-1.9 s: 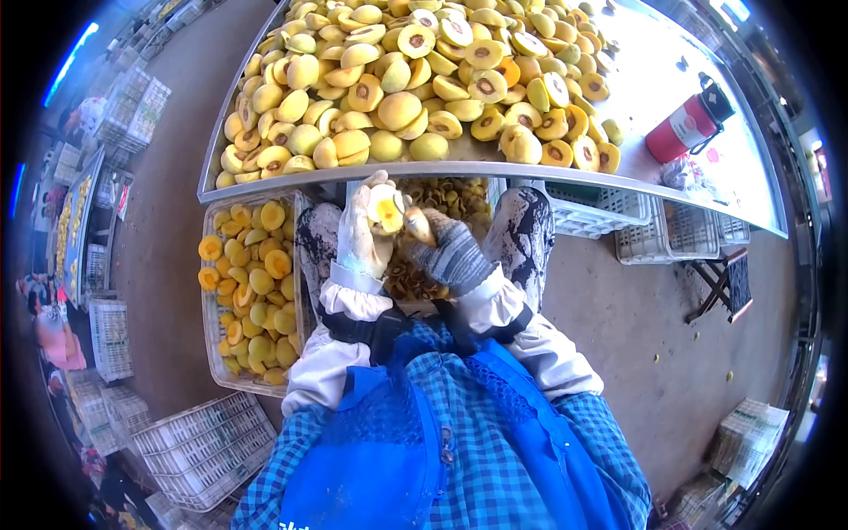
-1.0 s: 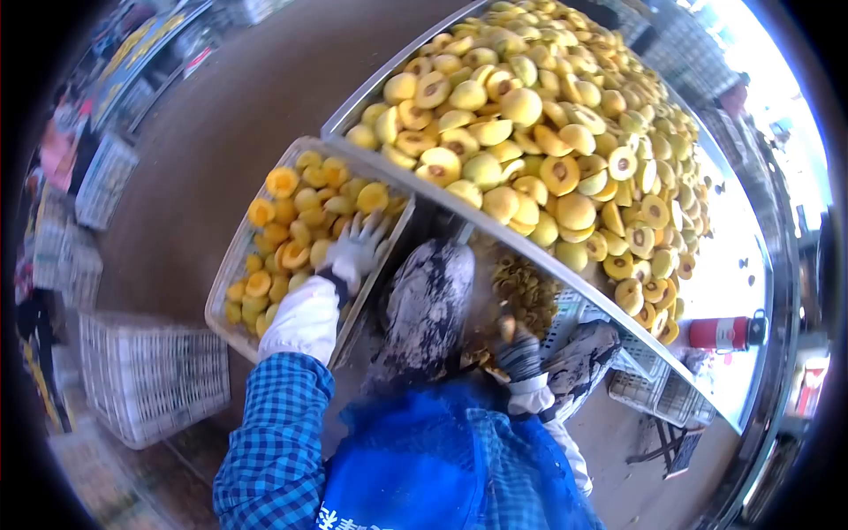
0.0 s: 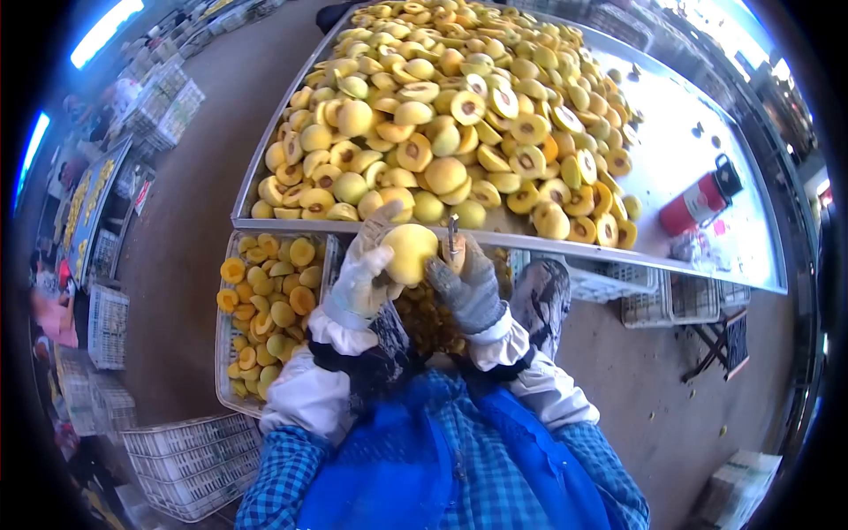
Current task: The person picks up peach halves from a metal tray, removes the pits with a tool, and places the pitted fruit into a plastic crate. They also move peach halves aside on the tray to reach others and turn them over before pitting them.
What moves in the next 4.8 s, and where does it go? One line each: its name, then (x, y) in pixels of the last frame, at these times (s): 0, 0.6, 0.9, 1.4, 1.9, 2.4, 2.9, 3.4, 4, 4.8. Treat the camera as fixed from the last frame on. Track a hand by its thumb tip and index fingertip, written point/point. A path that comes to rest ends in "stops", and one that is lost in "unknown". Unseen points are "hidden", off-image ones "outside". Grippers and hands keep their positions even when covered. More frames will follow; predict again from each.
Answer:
wooden-handled pitting tool: (453, 242) (466, 295) (454, 290) (455, 308) (458, 327) (447, 308) hidden hidden hidden hidden
white plastic crate of pitted peaches: (272, 318) (272, 318) (272, 318) (272, 318) (272, 318) (272, 318) (272, 318) (293, 323) (285, 320) (284, 322)
yellow peach half: (409, 253) (431, 272) (441, 280) (444, 299) (431, 293) (298, 273) (289, 253) hidden hidden hidden
left hand: (388, 243)/(400, 213) (399, 253)/(436, 249) (411, 261)/(440, 256) (429, 270)/(450, 277) (449, 296)/(447, 291) (298, 257)/(299, 257) (320, 254)/(309, 238) (253, 404)/(260, 407) (259, 400)/(267, 402) (255, 397)/(266, 402)
right hand: (430, 265)/(440, 249) (466, 306)/(472, 298) (453, 304)/(459, 297) (453, 317)/(446, 312) (451, 327)/(445, 336) (453, 338)/(453, 337) (444, 348)/(446, 336) (413, 312)/(420, 325) (427, 313)/(429, 322) (444, 321)/(446, 328)

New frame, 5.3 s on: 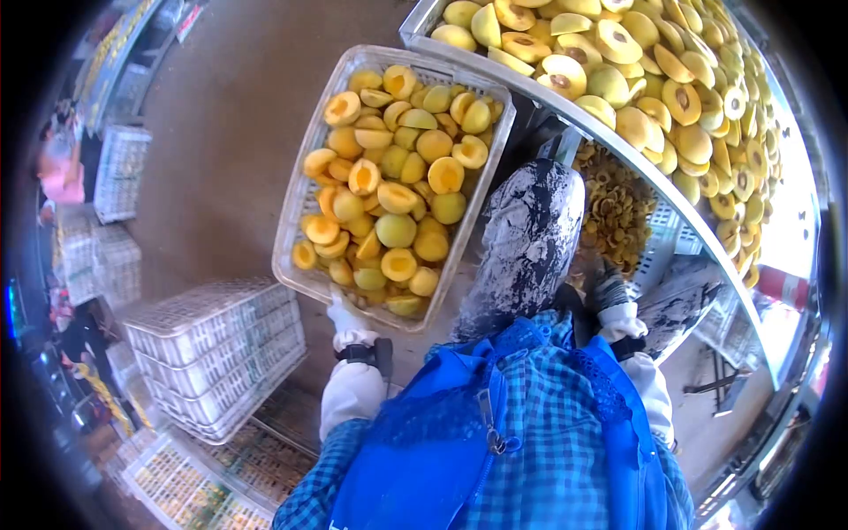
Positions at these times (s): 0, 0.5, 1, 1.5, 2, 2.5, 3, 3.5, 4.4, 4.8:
wooden-handled pitting tool: hidden hidden hidden hidden (617, 281) (683, 262) (714, 260) (702, 260) (669, 261) (674, 261)
yellow peach half: hidden hidden hidden hidden hidden hidden (704, 124) (697, 249) (692, 269) (705, 273)
left hand: (334, 282)/(347, 291) (329, 277)/(343, 284) (337, 278)/(348, 284) (349, 270)/(312, 267) (447, 225)/(432, 187) (634, 42)/outside (714, 128)/(712, 101) (712, 209)/(707, 220) (704, 245)/(699, 248) (717, 255)/(711, 255)
right hand: (600, 273)/(593, 276) (587, 287)/(581, 288) (599, 275)/(592, 276) (594, 260)/(589, 259) (614, 276)/(612, 276) (678, 271)/(678, 259) (714, 271)/(713, 258) (702, 277)/(696, 265) (664, 277)/(664, 256) (662, 287)/(667, 264)

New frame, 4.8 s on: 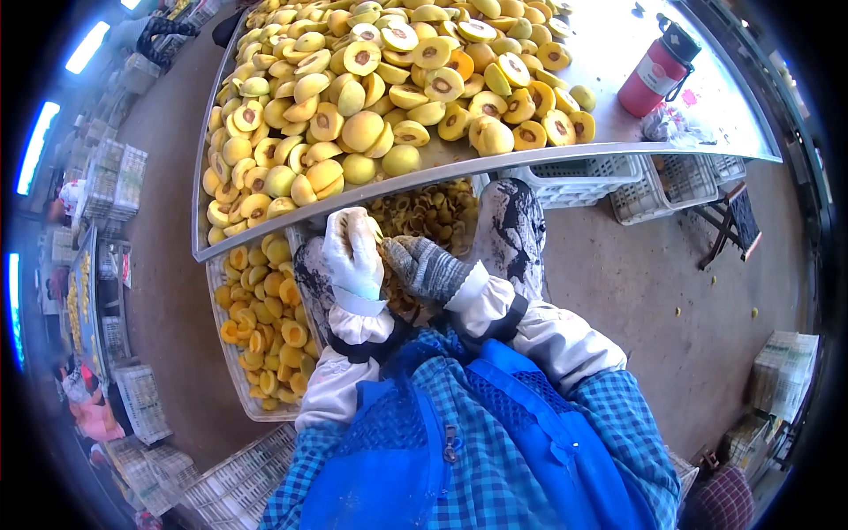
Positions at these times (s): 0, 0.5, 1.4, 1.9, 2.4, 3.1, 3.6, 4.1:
wooden-handled pitting tool: (386, 242) (384, 242) (385, 251) (397, 273) (390, 296) (419, 262) (398, 247) (413, 256)
yellow peach half: (372, 235) (370, 231) (377, 229) (379, 240) (391, 264) (355, 268) (366, 262) (229, 326)
left hand: (356, 215)/(366, 216) (362, 211)/(368, 214) (373, 210)/(379, 215) (377, 233)/(380, 216) (383, 255)/(398, 240) (328, 251)/(346, 240) (369, 252)/(371, 249) (238, 318)/(221, 314)
right hand: (394, 270)/(381, 251) (386, 257)/(382, 257) (383, 249)/(384, 276) (392, 258)/(395, 291) (396, 294)/(398, 316) (407, 277)/(410, 272) (382, 266)/(385, 254) (410, 262)/(413, 248)

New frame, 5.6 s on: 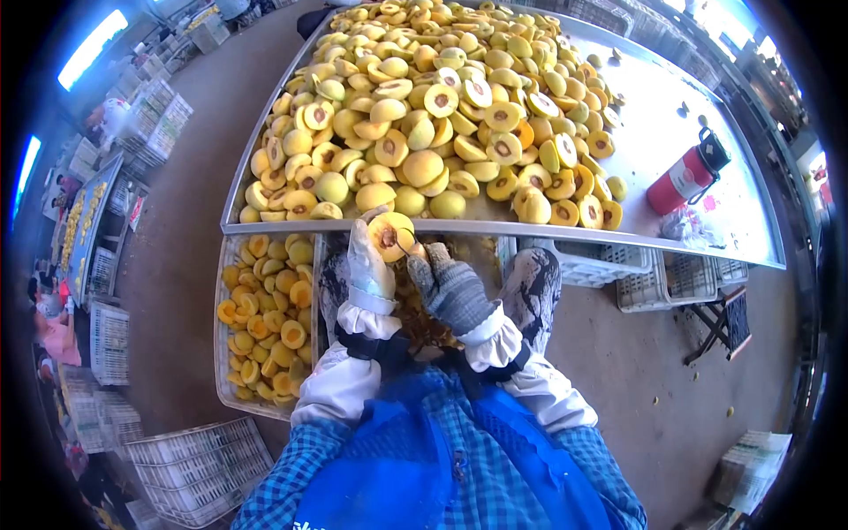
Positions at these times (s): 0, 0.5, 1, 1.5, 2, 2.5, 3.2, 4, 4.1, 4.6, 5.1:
wooden-handled pitting tool: (413, 250) (406, 270) (414, 280) (412, 281) (415, 285) (423, 295) (440, 304) (418, 302) (422, 297) (447, 265) (422, 257)
yellow peach half: (391, 236) (395, 255) (407, 263) (402, 265) (408, 269) (422, 279) (304, 282) hidden hidden hidden hidden
yellow peach half: hidden hidden hidden hidden hidden hidden hidden hidden (362, 174) (363, 206) (408, 246)
left hand: (361, 221)/(384, 211) (362, 235)/(388, 233) (375, 234)/(403, 242) (367, 242)/(392, 243) (371, 243)/(399, 247) (407, 237)/(428, 261) (276, 260)/(298, 261) (360, 197)/(335, 177) (394, 195)/(359, 164) (322, 183)/(373, 179) (377, 220)/(411, 223)
right hand: (416, 264)/(425, 257) (405, 286)/(413, 278) (407, 292)/(416, 277) (407, 288)/(413, 286) (412, 297)/(402, 281) (420, 297)/(410, 303) (449, 293)/(434, 306) (418, 300)/(414, 310) (425, 299)/(420, 307) (447, 276)/(450, 272) (420, 265)/(436, 264)

